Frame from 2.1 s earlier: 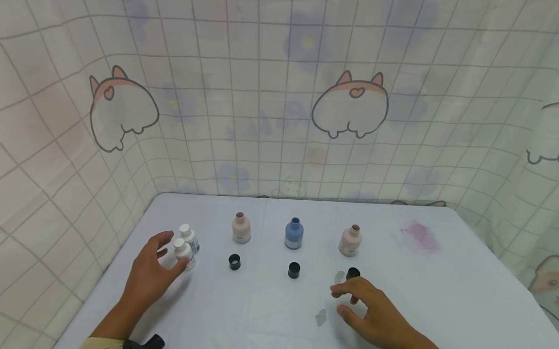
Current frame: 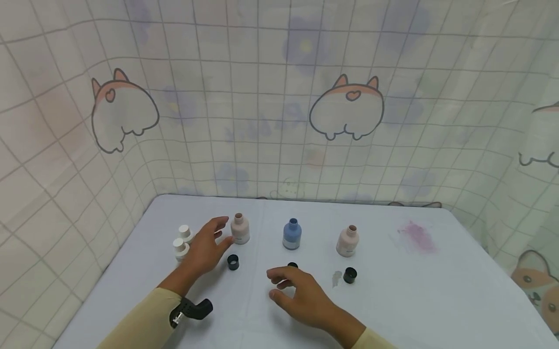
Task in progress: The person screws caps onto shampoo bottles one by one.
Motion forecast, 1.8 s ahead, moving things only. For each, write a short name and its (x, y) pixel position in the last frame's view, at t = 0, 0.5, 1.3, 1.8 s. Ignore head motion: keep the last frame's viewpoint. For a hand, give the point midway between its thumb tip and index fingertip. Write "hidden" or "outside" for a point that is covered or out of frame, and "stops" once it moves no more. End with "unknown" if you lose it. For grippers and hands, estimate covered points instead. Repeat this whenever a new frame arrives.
right hand: (268, 278) (252, 273) (240, 260) (240, 254)

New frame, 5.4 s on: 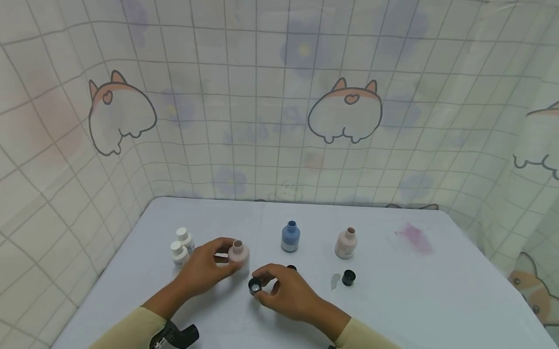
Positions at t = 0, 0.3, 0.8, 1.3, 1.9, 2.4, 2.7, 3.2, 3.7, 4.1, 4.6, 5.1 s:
pale pink shampoo bottle: (238, 257) (241, 265) (248, 278) (258, 289) (275, 297) (280, 301) stops
black screw cap: (255, 285) (264, 289) (277, 291) (290, 293) (301, 293) (305, 293) (305, 293) (303, 292) (298, 292) (295, 292) (295, 287) (288, 284)
left hand: (242, 250) (243, 259) (250, 271) (260, 281) (275, 288) (281, 292) stops
right hand: (255, 281) (262, 284) (276, 287) (287, 289) (297, 289) (302, 288) (302, 289) (300, 288) (295, 287) (292, 287) (288, 283) (283, 280)

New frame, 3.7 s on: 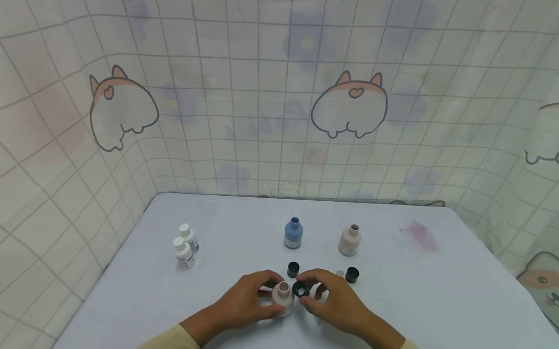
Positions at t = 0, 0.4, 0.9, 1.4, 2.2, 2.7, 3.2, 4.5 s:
black screw cap: (300, 289) (297, 289) (297, 284) (290, 282) (283, 285) stops
right hand: (297, 285) (294, 284) (290, 280) (284, 278) (279, 282) stops

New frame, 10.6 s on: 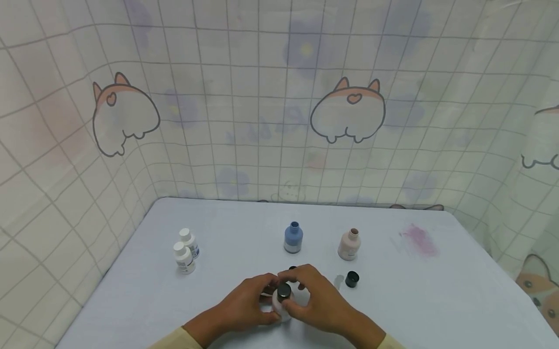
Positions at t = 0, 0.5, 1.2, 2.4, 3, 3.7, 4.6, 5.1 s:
pale pink shampoo bottle: (281, 304) (281, 305) (281, 305) (281, 305) (280, 298) (268, 284) (255, 265) (248, 253)
black screw cap: (284, 291) (284, 291) (284, 292) (284, 291) (280, 285) (268, 271) (254, 251) (247, 241)
left hand: (282, 297) (283, 296) (283, 297) (284, 296) (279, 291) (268, 277) (255, 258) (248, 249)
right hand: (281, 286) (281, 286) (280, 287) (281, 286) (289, 282) (295, 279) (298, 278) (299, 276)

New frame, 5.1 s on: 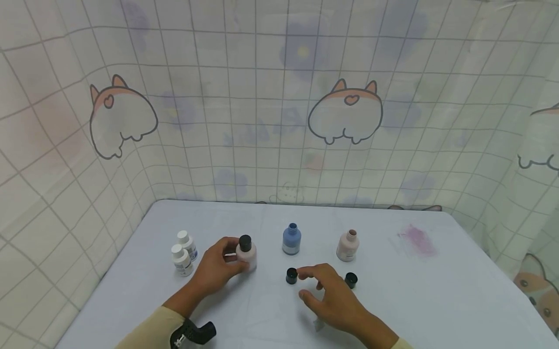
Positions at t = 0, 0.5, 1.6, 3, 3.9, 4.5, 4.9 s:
pale pink shampoo bottle: (246, 255) (241, 247) (233, 243) stops
black screw cap: (245, 242) (239, 234) (231, 230) stops
left hand: (246, 251) (241, 243) (233, 239) (261, 240) (278, 241) (282, 238) (287, 236)

